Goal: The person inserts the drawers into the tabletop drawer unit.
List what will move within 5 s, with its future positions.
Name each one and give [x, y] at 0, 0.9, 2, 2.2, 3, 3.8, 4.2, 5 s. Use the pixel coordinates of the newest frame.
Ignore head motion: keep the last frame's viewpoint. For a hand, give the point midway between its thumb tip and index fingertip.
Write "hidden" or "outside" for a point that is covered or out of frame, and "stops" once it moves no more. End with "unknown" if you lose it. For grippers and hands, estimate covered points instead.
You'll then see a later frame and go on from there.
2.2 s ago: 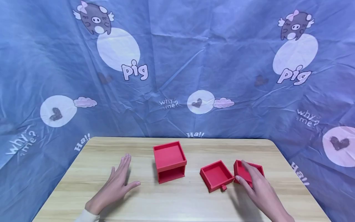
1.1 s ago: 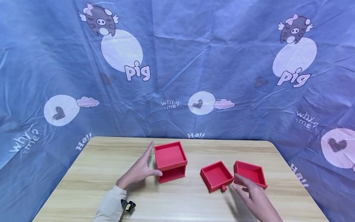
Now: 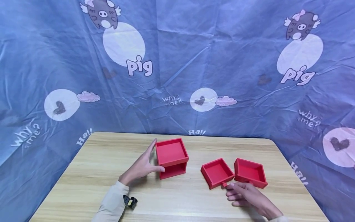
red drawer with knob: [218, 173] [217, 173] [211, 176] [207, 178] [188, 184] [182, 181] [178, 182] [177, 182]
right hand: [233, 190] [225, 188] [218, 192] [215, 193] [195, 202] [186, 198] [183, 200] [181, 198]

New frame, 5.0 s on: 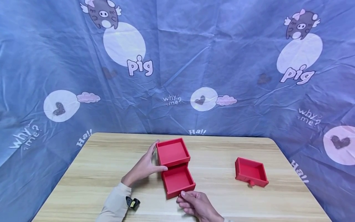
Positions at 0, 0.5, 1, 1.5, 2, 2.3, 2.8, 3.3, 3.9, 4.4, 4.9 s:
red drawer with knob: [179, 181] [178, 179] [176, 175] [175, 173] [175, 171] stops
right hand: [182, 197] [181, 195] [180, 189] [178, 182] [178, 178] [177, 176] [183, 179] [208, 184] [241, 190] [253, 187] [255, 184]

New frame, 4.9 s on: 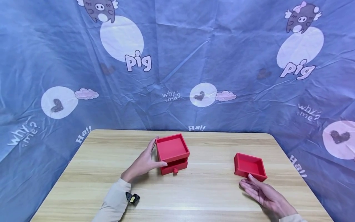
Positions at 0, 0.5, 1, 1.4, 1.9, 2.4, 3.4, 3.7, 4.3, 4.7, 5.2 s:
red drawer with knob: [250, 166] [250, 166] [249, 166] [249, 166] [245, 165] [234, 167] [203, 171] [194, 174] [182, 173] [180, 172] [177, 171]
right hand: [253, 179] [254, 179] [254, 179] [254, 179] [251, 178] [240, 181] [208, 187] [199, 191] [188, 192] [185, 189] [182, 188]

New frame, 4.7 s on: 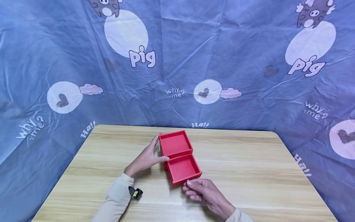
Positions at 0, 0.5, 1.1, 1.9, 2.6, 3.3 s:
red drawer with knob: [184, 170] [181, 169] [180, 168] [180, 164] [178, 161] [178, 158]
right hand: [189, 187] [186, 185] [185, 184] [183, 176] [181, 169] [180, 163]

